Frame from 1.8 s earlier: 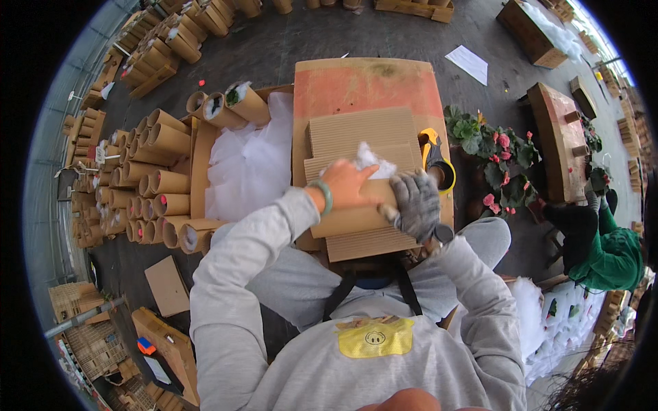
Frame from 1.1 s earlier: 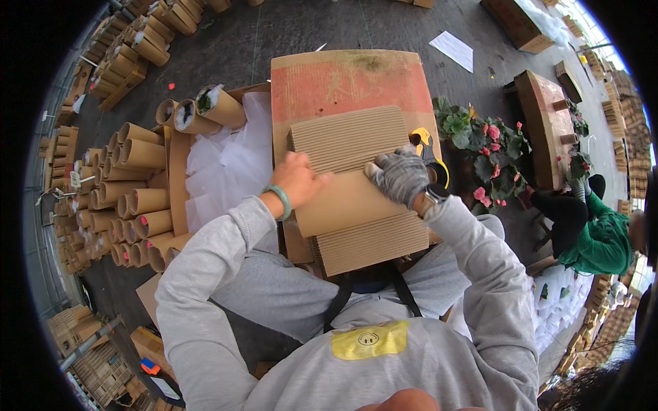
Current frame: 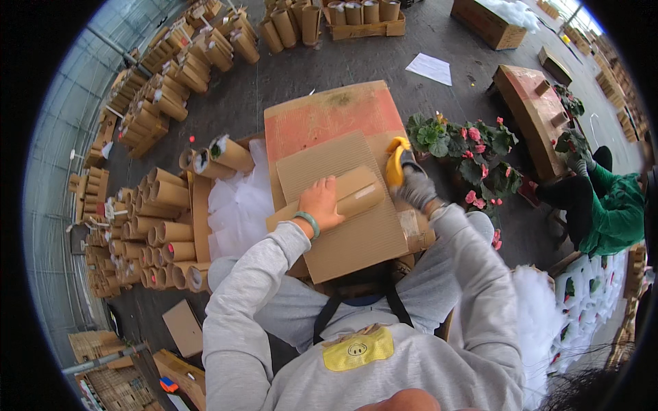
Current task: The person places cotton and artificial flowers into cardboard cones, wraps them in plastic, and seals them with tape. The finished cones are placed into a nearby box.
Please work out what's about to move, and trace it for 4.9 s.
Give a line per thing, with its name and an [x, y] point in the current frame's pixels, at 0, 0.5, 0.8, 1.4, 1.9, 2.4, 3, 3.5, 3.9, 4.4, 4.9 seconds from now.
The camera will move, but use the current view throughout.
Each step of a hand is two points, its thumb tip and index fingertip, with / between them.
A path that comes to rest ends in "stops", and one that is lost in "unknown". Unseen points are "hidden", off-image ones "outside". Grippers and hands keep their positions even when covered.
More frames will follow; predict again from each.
corrugated cardboard wrap: [331, 201] [327, 203] [325, 200] [323, 208] [326, 213] [286, 214] [239, 185] [259, 137] [252, 140] stops
yellow tape dispenser: [399, 164] [389, 250] [377, 244] [380, 252] [418, 178] [397, 172] stops
white cotton wad: hidden hidden hidden hidden hidden [312, 257] [235, 183] [256, 131] [245, 132] stops
left hand: [340, 213]/[332, 177] [344, 215]/[333, 180] [339, 212]/[332, 175] [343, 217]/[336, 176] [345, 211]/[338, 178] [264, 198]/[285, 192] [234, 196]/[241, 193] [254, 143]/[262, 151] [245, 148]/[247, 158] [351, 198]/[348, 172] [345, 194]/[347, 171]
right hand: [397, 187]/[408, 161] [401, 280]/[395, 259] [400, 244]/[375, 246] [385, 261]/[385, 241] [408, 212]/[417, 192] [330, 241]/[326, 202] [307, 215]/[298, 194] [307, 223]/[299, 203] [304, 219]/[296, 199] [456, 173]/[458, 165] [450, 326]/[459, 319]

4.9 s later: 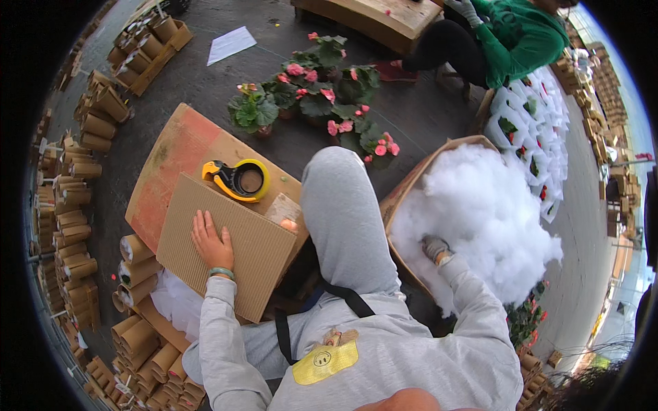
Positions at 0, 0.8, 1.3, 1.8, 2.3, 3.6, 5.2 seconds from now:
white cotton wad: hidden [450, 187] [403, 166] [574, 18] [175, 347] [247, 265] [183, 300]
left hand: [223, 228]/[206, 211] [218, 223]/[203, 208] [311, 215]/[261, 173] [433, 223]/[435, 211] [287, 308]/[273, 289] [218, 257]/[205, 239] [186, 241]/[161, 231]
right hand: [417, 245]/[421, 231] [457, 166]/[451, 152] [438, 112]/[429, 101] unknown

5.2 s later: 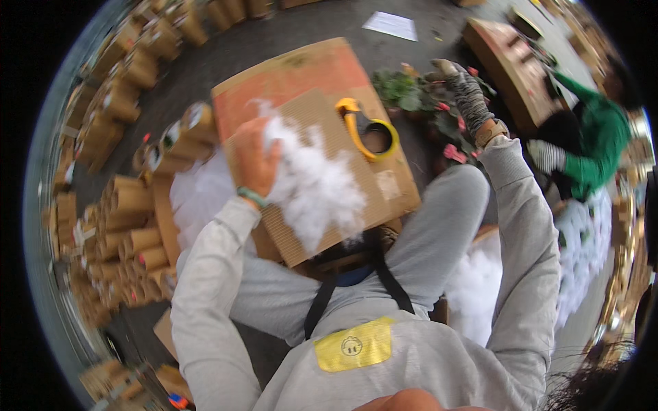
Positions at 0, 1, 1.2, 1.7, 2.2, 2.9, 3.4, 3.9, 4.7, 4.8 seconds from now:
corrugated cardboard wrap: [308, 175] [308, 175] [308, 175] [308, 175] [308, 175] [303, 172] [292, 176] [284, 169] stops
white cotton wad: [311, 183] [237, 157] stops
potted pink flower plant: hidden [455, 189] [449, 188] [463, 91] [319, 182] [310, 173] [297, 174] [294, 168] [301, 169] [300, 171]
left hand: [281, 145]/[266, 117] [285, 143]/[268, 117] [285, 144]/[270, 118] [295, 148]/[279, 114] [404, 200]/[379, 154] [351, 181]/[348, 142] [341, 176]/[320, 144] [329, 178]/[314, 142] stops
right hand: [425, 85]/[425, 73] [446, 195]/[447, 199] [439, 191]/[446, 201] [459, 127]/[480, 93] [348, 169]/[337, 145] [369, 188]/[369, 187] [354, 206]/[348, 192] [347, 168]/[322, 139] [345, 150]/[337, 135] [368, 152]/[366, 137]

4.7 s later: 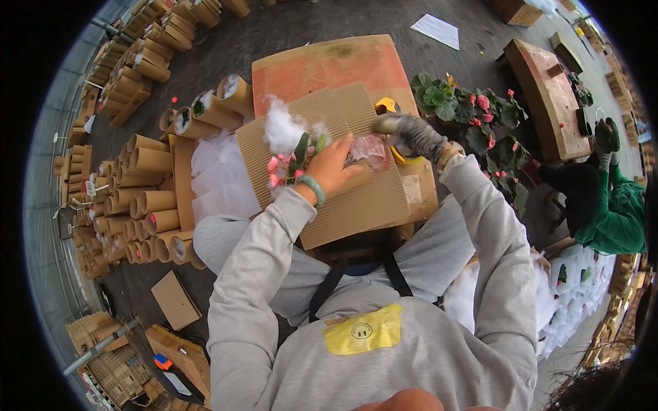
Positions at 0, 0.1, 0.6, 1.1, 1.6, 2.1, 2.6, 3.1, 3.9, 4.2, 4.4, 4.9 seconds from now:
corrugated cardboard wrap: [311, 154] [312, 157] [311, 155] [308, 150] [313, 168] [310, 170] [319, 197] [326, 208] [322, 204] [323, 188] [322, 186] [323, 179]
yellow tape dispenser: [396, 125] [396, 128] [384, 129] [379, 209] [396, 116] [400, 121] stops
white cotton wad: [285, 128] [285, 128] [285, 128] [285, 128] [285, 128] [285, 128] [302, 150] [325, 194] [310, 160] [305, 148] [279, 135] hidden
potted pink flower plant: [329, 157] [327, 159] [323, 163] [329, 154] [333, 180] [321, 181] [324, 193] [334, 184] hidden hidden hidden hidden
left hand: [360, 169]/[351, 133] [360, 169]/[348, 134] [363, 169]/[331, 124] [362, 162]/[354, 131] [370, 196]/[361, 157] [379, 189]/[384, 160] [301, 153]/[289, 164] [372, 144]/[360, 159] [330, 175]/[341, 166] [310, 163]/[322, 165] [317, 143]/[335, 142] [298, 168]/[299, 158]
right hand: [378, 149]/[372, 132] [398, 153]/[398, 138] [410, 135]/[397, 130] [387, 234]/[388, 210] [400, 155]/[400, 132] [369, 189]/[365, 163] [376, 216]/[361, 186] [376, 203]/[363, 171] [362, 188]/[364, 167] [364, 163]/[366, 145] [364, 159]/[369, 142] [348, 143]/[357, 136]

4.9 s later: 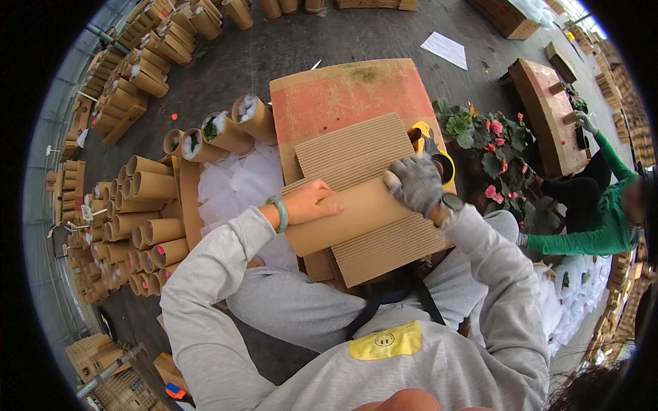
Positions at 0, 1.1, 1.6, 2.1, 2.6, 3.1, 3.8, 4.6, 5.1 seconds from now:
corrugated cardboard wrap: [352, 211] [351, 201] [344, 211] [373, 228] [353, 208] [279, 155] [278, 271] hidden hidden
yellow tape dispenser: [431, 150] [424, 149] [447, 236] [444, 263] [451, 277] [451, 151] [429, 158] stops
white cotton wad: hidden hidden hidden hidden hidden hidden hidden [493, 307] [512, 309]
left hand: [337, 205]/[331, 192] [372, 214]/[365, 178] [371, 215]/[365, 180] [390, 251]/[404, 206] [381, 217]/[378, 180] [291, 163]/[283, 122] [314, 250]/[315, 252] [217, 121]/[217, 113] [486, 316]/[499, 279]
right hand: [387, 179]/[392, 170] [416, 170]/[420, 157] [446, 256]/[436, 234] [461, 211]/[423, 217] [453, 277]/[441, 261] [442, 181]/[451, 166] [529, 191]/[535, 180] [490, 287]/[510, 273] [507, 312]/[516, 297]

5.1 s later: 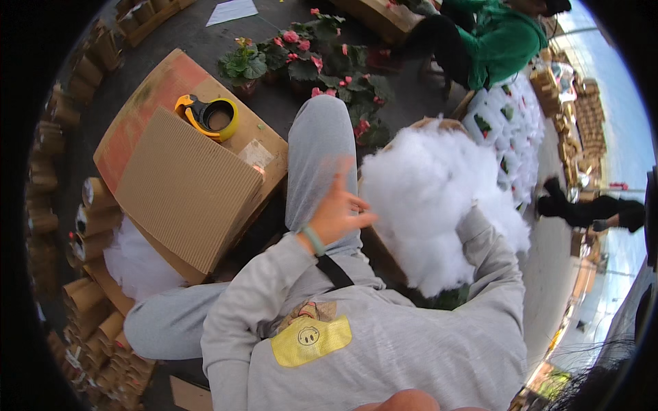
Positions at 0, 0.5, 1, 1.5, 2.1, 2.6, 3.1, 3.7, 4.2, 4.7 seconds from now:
white cotton wad: [427, 185] [437, 45] [169, 211] [178, 200] [181, 206] [184, 195] [180, 200] stops
potted pink flower plant: [368, 130] [368, 130] [368, 130] [368, 130] [368, 130] [368, 130] [368, 130] [368, 130] [361, 127] [325, 27]
left hand: [370, 213]/[356, 165] [391, 225]/[401, 192] [185, 211]/[170, 195] [169, 169]/[158, 167] [209, 184]/[159, 173] [186, 160]/[158, 155] [183, 168]/[157, 163] [161, 196]/[146, 176] [164, 196]/[144, 180] [158, 184]/[145, 158]
right hand: [420, 191]/[425, 171] [398, 81]/[408, 42] [188, 207]/[174, 168] [212, 214]/[200, 193] [164, 169]/[153, 156] [214, 191]/[213, 175] [233, 124]/[228, 120] [322, 153]/[345, 162] [336, 146]/[339, 155] [327, 63]/[318, 62]

